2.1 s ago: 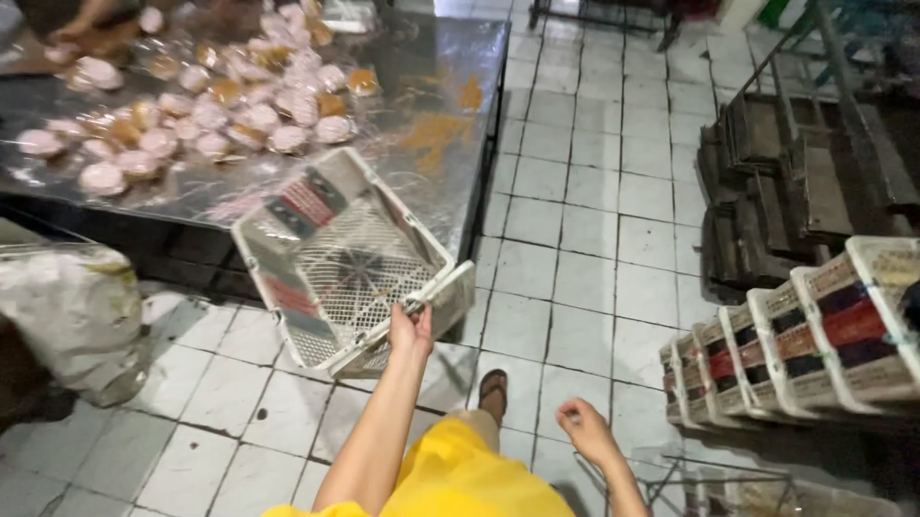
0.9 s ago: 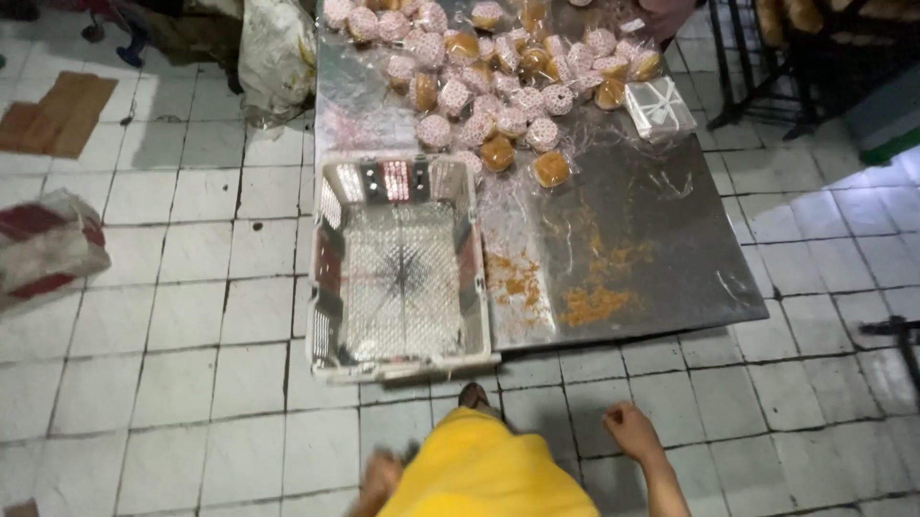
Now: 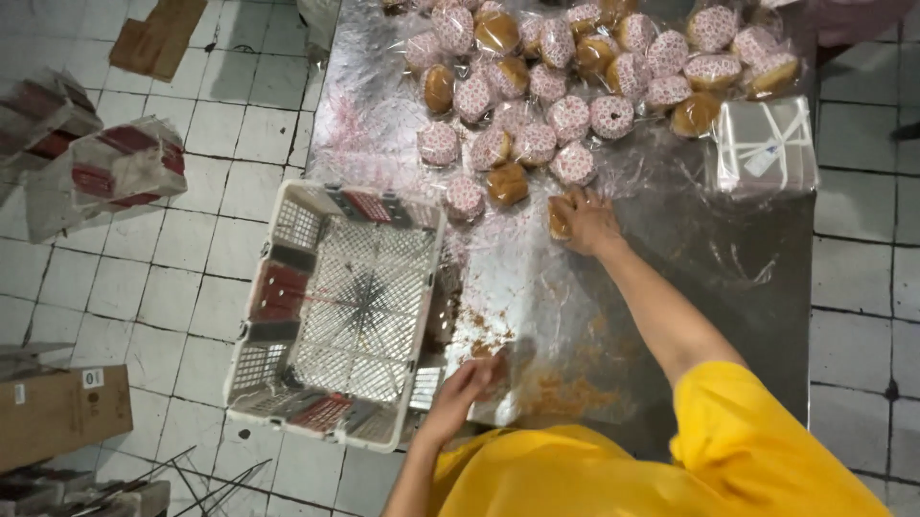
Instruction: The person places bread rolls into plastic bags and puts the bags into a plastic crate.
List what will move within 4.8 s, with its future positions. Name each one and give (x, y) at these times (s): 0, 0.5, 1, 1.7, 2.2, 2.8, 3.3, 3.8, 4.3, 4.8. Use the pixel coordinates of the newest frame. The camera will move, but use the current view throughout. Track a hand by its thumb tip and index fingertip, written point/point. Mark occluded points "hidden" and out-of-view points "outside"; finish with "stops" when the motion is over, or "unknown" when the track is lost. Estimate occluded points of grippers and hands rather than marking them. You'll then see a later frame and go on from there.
bagged bread roll: (563, 215) (517, 289) (376, 299) (322, 231) stops
bagged bread roll: (572, 164) (576, 161) (524, 234) (374, 242) (363, 240) stops
bagged bread roll: (463, 198) (463, 198) (463, 198) (463, 198) (468, 191) (412, 238) (405, 243) stops
bagged bread roll: (489, 148) (489, 148) (489, 148) (489, 148) (489, 148) (475, 161) (361, 242) (319, 267) (308, 272) (308, 272)
bagged bread roll: (437, 142) (437, 142) (437, 142) (437, 142) (437, 142) (437, 142) (416, 135) (352, 227) (355, 274) (351, 282)
bagged bread roll: (506, 184) (506, 184) (506, 184) (506, 184) (506, 184) (506, 184) (506, 184) (506, 184) (506, 184) (511, 209)
left hand: (495, 371)/(496, 358) (520, 282)/(512, 274) (373, 296)/(358, 282) (356, 264)/(365, 235) (422, 251)/(409, 221) (424, 245)/(399, 214) (336, 224)/(335, 209) (323, 264)/(297, 247) (353, 306)/(359, 278) (474, 241)/(458, 223)
right hand: (565, 241)/(553, 201) (557, 194)/(571, 163) (516, 229)/(516, 221) (382, 222)/(394, 212) (447, 208)/(461, 179) (471, 179)/(472, 149) (395, 146)/(408, 125) (341, 205)/(341, 204) (355, 270)/(354, 275) (496, 229)/(495, 193)

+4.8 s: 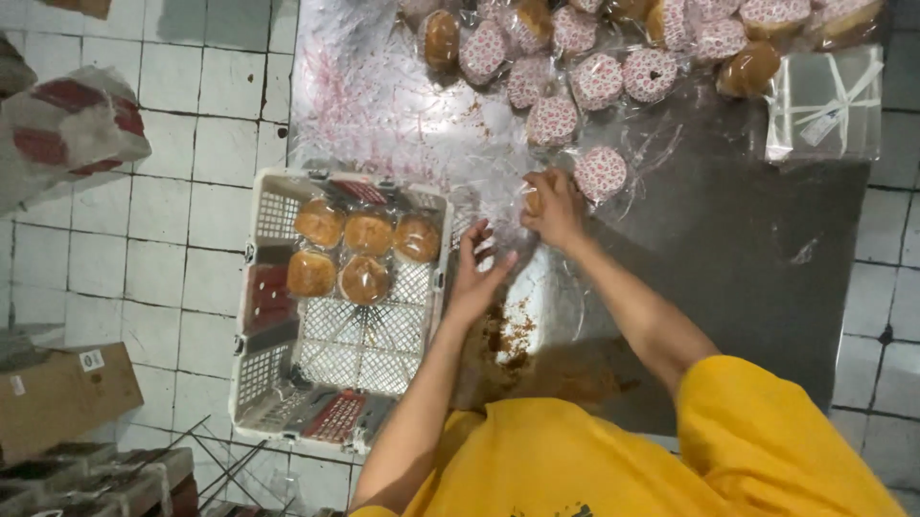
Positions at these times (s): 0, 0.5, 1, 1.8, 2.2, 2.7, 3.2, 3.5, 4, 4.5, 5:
bagged bread roll: (539, 198) (474, 304) (324, 361) (302, 325) (306, 318) stops
bagged bread roll: (599, 172) (590, 175) (345, 334) (408, 284) stops
bagged bread roll: (552, 119) (552, 119) (552, 119) (552, 119) (552, 119) (539, 132) (478, 277) (398, 336) (355, 329) stops
bagged bread roll: (597, 80) (597, 80) (597, 80) (597, 80) (597, 80) (597, 80) (583, 90) (573, 113) (435, 339) (402, 330) (398, 336)
left hand: (507, 253)/(485, 226) (450, 279)/(462, 283) (285, 357)/(314, 346) (283, 352)/(285, 356) outside (397, 342)/(385, 316) (491, 270)/(452, 253) (409, 332)/(372, 318) (356, 343)/(341, 311) (373, 356)/(360, 314) (459, 318)/(455, 318)
right hand: (524, 223)/(522, 181) (575, 191)/(584, 157) (365, 333)/(344, 298) (303, 372)/(290, 339) (328, 315)/(319, 300) (538, 155)/(543, 116) (564, 115)/(578, 81) (568, 124)/(578, 87) (411, 344)/(420, 299) (390, 336)/(403, 300) (554, 178)/(581, 151)

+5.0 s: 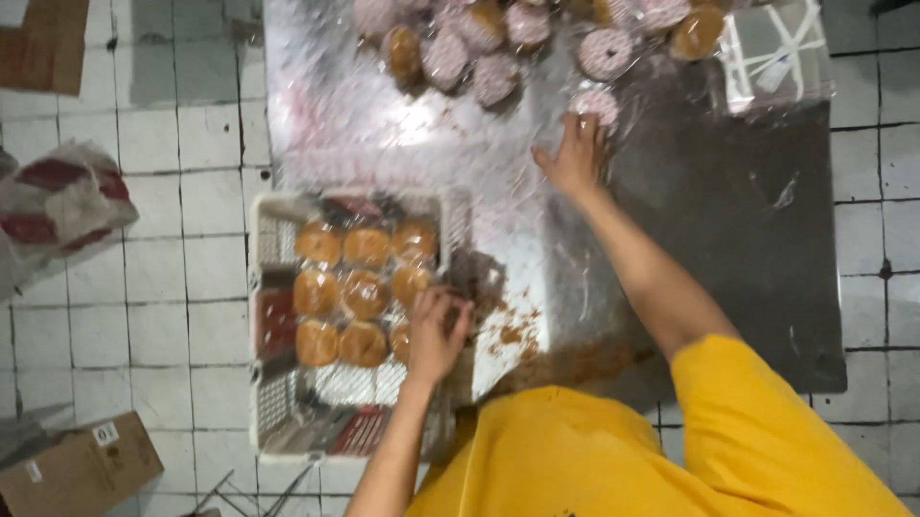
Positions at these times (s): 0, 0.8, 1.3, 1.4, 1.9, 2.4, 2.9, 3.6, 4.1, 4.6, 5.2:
bagged bread roll: (592, 109) (521, 230) (332, 370) (336, 376) (336, 380) (322, 383) stops
bagged bread roll: (605, 53) (614, 42) (588, 283) (581, 283) (484, 308) (354, 428) outside outside (615, 365) (671, 351) (582, 294)
left hand: (468, 305)/(464, 306) (554, 212)/(522, 193) (362, 391)/(316, 369) (356, 398)/(314, 375) (343, 402)/(302, 383) (372, 447)/(364, 379) (334, 506)/(321, 422) (418, 492)/(406, 395) (622, 390)/(546, 303) (607, 280)/(606, 281) (564, 288)/(551, 284)
right hand: (536, 157)/(556, 127) (598, 79)/(601, 37) (576, 302)/(588, 260) (570, 301)/(585, 261) (474, 323)/(495, 276) (361, 500)/(360, 396) (330, 452)/(322, 445) (645, 321)/(646, 334) (577, 366)/(591, 313) (674, 263)/(682, 266) (598, 277)/(597, 271)

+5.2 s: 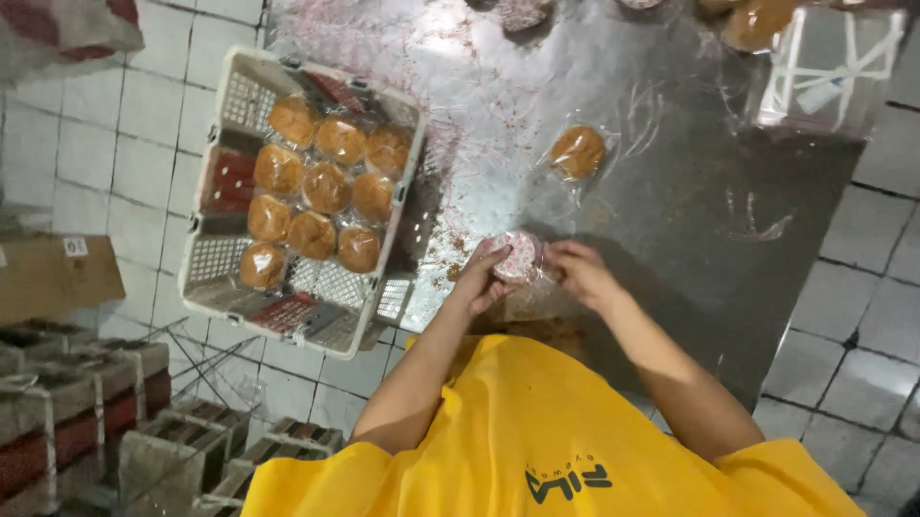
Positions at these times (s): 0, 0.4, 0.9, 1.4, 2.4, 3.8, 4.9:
bagged bread roll: (517, 257) (313, 256) (296, 285) (274, 284) hidden (280, 295) (280, 295)
bagged bread roll: (578, 151) (546, 160) (343, 287) (324, 300) hidden (341, 295) (341, 295)
bagged bread roll: hidden hidden hidden hidden hidden (414, 332) (388, 396)
bagged bread roll: hidden hidden hidden hidden outside (464, 108) (464, 108)
bagged bread roll: hidden hidden hidden hidden outside (538, 201) (538, 201)
left hand: (508, 248)/(500, 241) (310, 287)/(285, 271) (292, 278)/(301, 271) (300, 271)/(317, 238) outside (414, 345)/(425, 283) (199, 281)/(330, 296)
right hand: (549, 249)/(550, 243) (520, 169)/(533, 137) (320, 313)/(320, 270) (303, 290)/(312, 274) outside (440, 308)/(448, 292) (389, 416)/(387, 348)

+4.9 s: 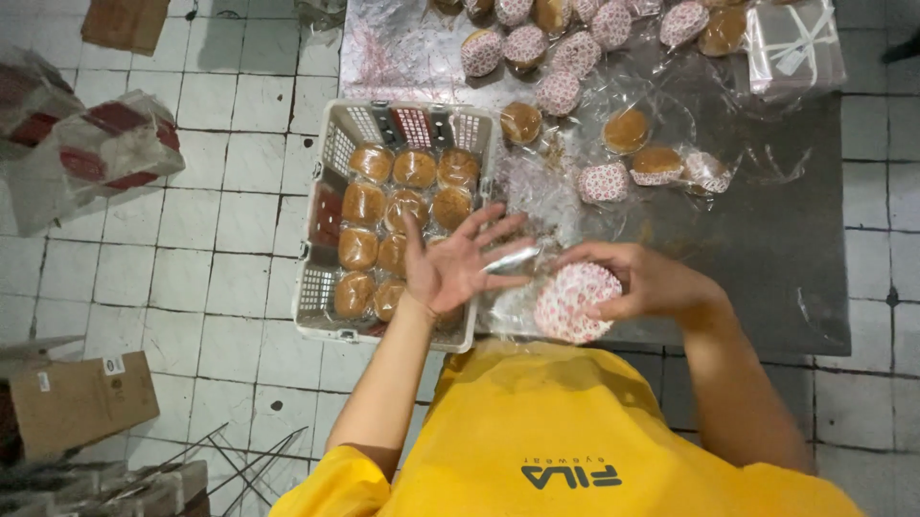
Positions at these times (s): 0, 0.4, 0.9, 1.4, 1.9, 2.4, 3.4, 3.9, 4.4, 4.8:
bagged bread roll: (578, 302) (560, 254) (572, 286) (562, 298) (541, 235) (556, 294) (405, 210) (380, 169) stops
bread roll in patterned paper cup: (482, 52) (482, 52) (482, 52) (482, 52) (482, 52) (482, 52) (482, 52) (485, 32) (497, 30) (497, 30)
clear plastic bag: hidden hidden hidden hidden hidden hidden hidden hidden (643, 93) (597, 105)
left hand: (407, 216)/(515, 214) (576, 285)/(569, 217) (586, 275)/(579, 223) (576, 276)/(566, 213) (556, 259)/(494, 191) (513, 208)/(536, 215) (416, 164)/(401, 162) (445, 146)/(431, 117) (574, 167)/(578, 147) (574, 85)/(555, 82)
right hand: (588, 314)/(562, 262) (591, 251)/(596, 221) (592, 228)/(594, 219) (706, 159)/(696, 164) (542, 271)/(551, 220) (599, 216)/(611, 219) (517, 167)/(517, 160) (495, 43)/(485, 3) (636, 98)/(635, 91) (613, 101)/(613, 98)

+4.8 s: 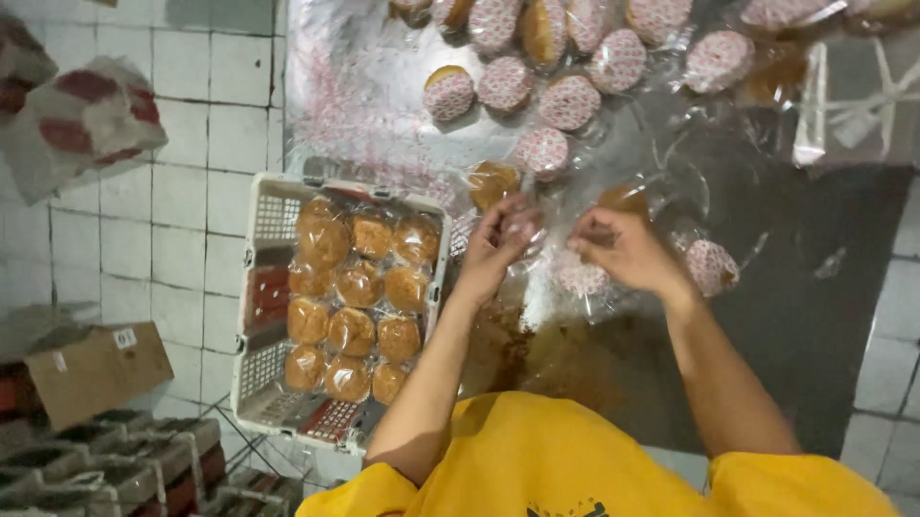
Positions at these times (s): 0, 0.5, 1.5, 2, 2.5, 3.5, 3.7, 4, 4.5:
bread roll in patterned paper cup: (448, 93) (441, 108) (595, 429) (512, 414) (519, 403) (492, 439) (491, 442) (472, 438) (494, 419)
clear plastic bag: (553, 244) (468, 310) (510, 425) (486, 434) (477, 436) (442, 451) (438, 457) (428, 455) (454, 441)
left hand: (522, 226)/(508, 199) (429, 291)/(443, 291) (503, 361)/(500, 352) (488, 365)/(485, 359) (490, 384)/(490, 375) (456, 399)/(454, 388) (453, 406)/(450, 397) (448, 401)/(439, 399) (463, 390)/(458, 387)
right hand: (574, 242)/(576, 233) (444, 121)/(424, 90) (650, 417)/(572, 372) (530, 410)/(509, 383) (531, 387)/(508, 378) (511, 440)/(491, 406) (510, 437)/(483, 411) (489, 434)/(466, 406) (505, 407)/(487, 388)

